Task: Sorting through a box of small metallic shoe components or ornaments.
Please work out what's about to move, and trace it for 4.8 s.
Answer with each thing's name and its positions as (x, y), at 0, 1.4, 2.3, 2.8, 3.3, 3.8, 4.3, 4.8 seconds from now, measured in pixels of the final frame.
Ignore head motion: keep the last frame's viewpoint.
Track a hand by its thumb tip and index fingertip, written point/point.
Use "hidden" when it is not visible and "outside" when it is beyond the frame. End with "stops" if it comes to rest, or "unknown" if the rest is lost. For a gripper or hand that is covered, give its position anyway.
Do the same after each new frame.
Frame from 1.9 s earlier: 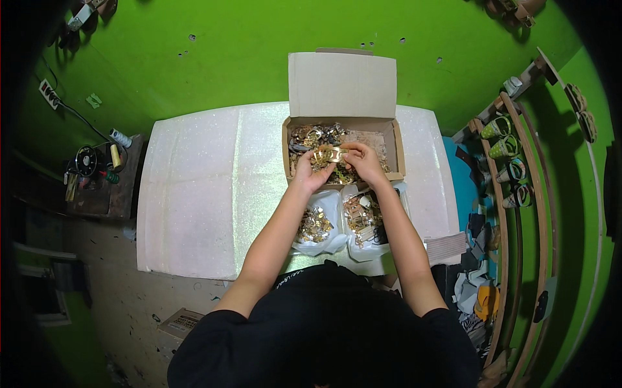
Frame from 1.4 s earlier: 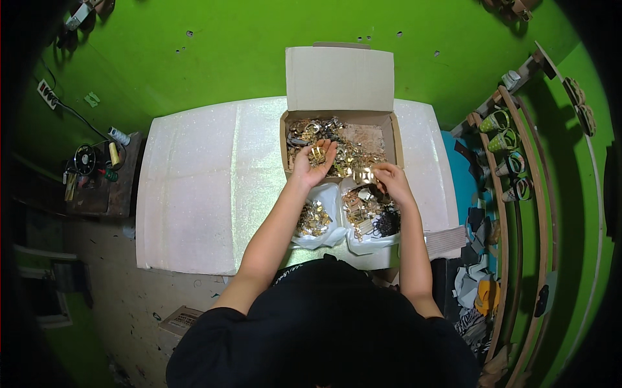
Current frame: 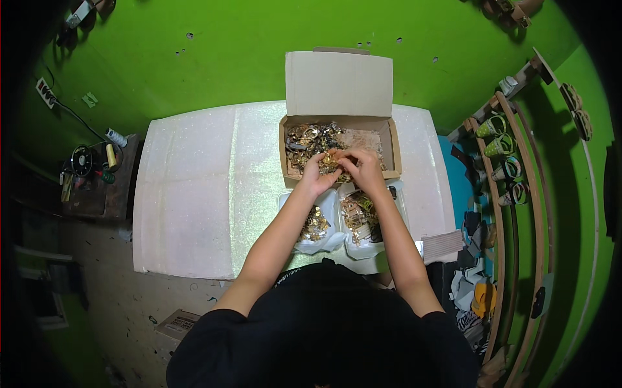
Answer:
handful of small metal ornaments: (327, 165) (332, 169) (327, 167) (329, 170) (325, 168) (320, 170) (311, 168) (311, 168)
small gold metal ornament: (329, 160) (333, 156) (367, 196) hidden hidden hidden hidden hidden
left hand: (323, 153)/(333, 150) (330, 157)/(339, 158) (325, 154)/(335, 151) (324, 155)/(337, 150) (322, 154)/(336, 149) (317, 156)/(329, 150) (307, 154)/(319, 146) (306, 154)/(320, 148)
right hand: (341, 161)/(344, 156) (333, 151)/(339, 149) (371, 197)/(371, 193) (350, 170)/(349, 161) (340, 167)/(342, 160) (345, 168)/(347, 169) (325, 209)/(331, 203) (322, 172)/(325, 167)

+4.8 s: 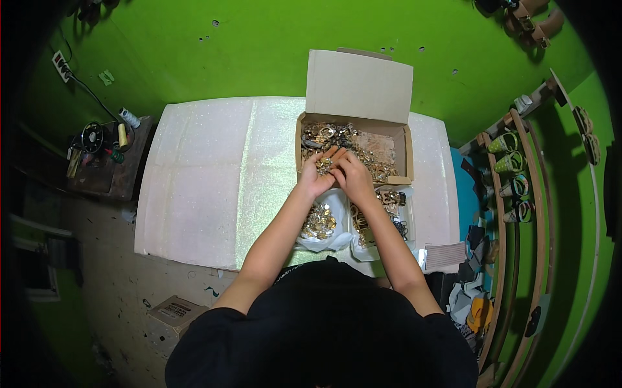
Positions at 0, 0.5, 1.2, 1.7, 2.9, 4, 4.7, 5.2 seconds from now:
right hand: (335, 171)/(339, 166) (336, 162)/(336, 159) (345, 178)/(344, 179) (336, 169)/(337, 162) (343, 184)/(343, 182) (340, 166)/(343, 164) (342, 188)/(345, 190) (330, 163)/(334, 159)

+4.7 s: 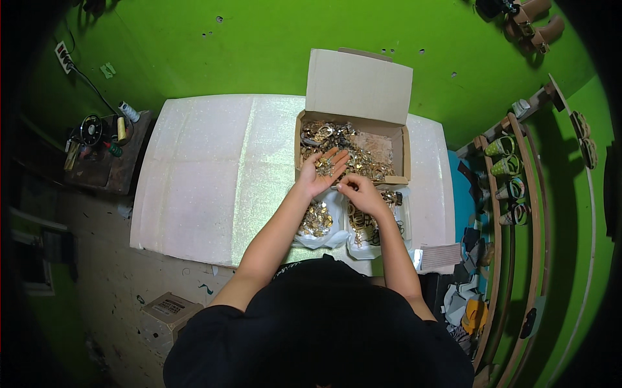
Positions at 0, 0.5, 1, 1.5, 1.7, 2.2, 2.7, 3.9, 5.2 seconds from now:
handful of small metal ornaments: (324, 167) (323, 169) (324, 167) (323, 167) (321, 167) (322, 167) (308, 172) (309, 159) (309, 157)
left hand: (322, 153)/(337, 149) (324, 154)/(337, 154) (320, 153)/(331, 154) (320, 152)/(335, 148) (319, 153)/(331, 149) (319, 153)/(333, 149) (308, 158)/(321, 152) (311, 143)/(317, 143) (307, 143)/(323, 138)
right hand: (340, 186)/(343, 189) (329, 161)/(333, 157) (336, 152)/(336, 155) (340, 152)/(337, 154) (335, 154)/(333, 155) (339, 155)/(337, 155) (333, 205)/(337, 203) (314, 152)/(317, 146) (332, 187)/(332, 185)

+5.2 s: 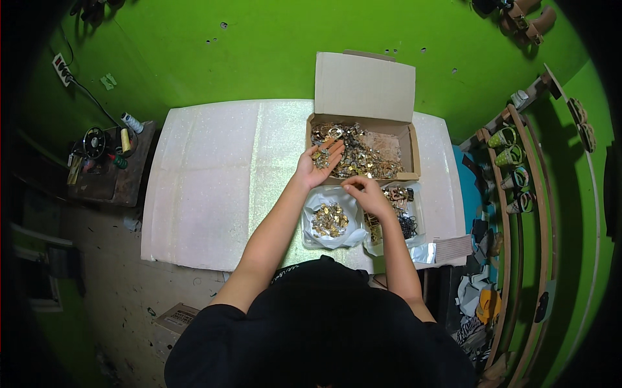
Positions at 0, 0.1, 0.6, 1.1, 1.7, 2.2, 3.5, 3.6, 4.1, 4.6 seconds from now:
right hand: (347, 187)/(346, 185) (345, 180)/(344, 178) (320, 160)/(322, 156) (341, 152)/(342, 152) (341, 167)/(337, 170) (341, 194)/(348, 198) (326, 158)/(328, 151) (326, 159)/(328, 153) (329, 152)/(329, 148) (332, 150)/(329, 150)

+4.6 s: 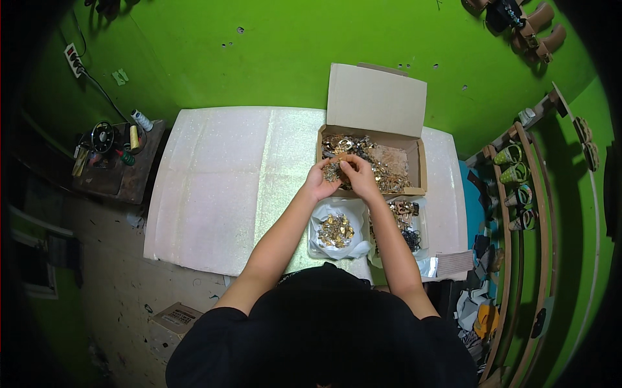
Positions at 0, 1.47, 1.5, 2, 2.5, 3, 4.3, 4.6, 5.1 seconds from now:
right hand: (341, 162)/(339, 162) (335, 170)/(337, 166) (334, 167)/(336, 163) (331, 169)/(335, 162) (331, 170)/(331, 163) (333, 166)/(336, 160) (336, 168)/(337, 163) (339, 162)/(340, 159) (344, 167)/(347, 163)

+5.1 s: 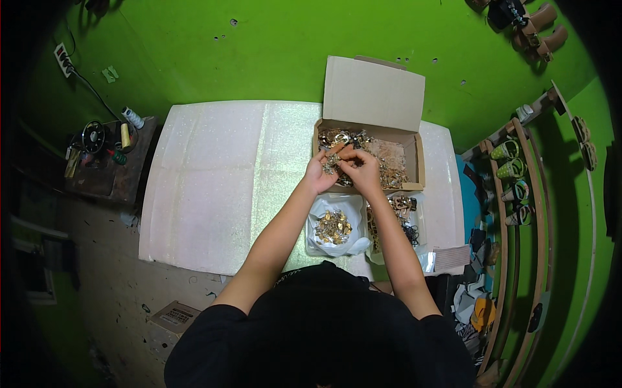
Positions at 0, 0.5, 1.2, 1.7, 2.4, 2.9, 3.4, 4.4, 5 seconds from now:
right hand: (342, 163)/(345, 158) (350, 178)/(350, 170) (349, 216)/(349, 210) (341, 169)/(340, 162) (341, 157)/(344, 152) stops

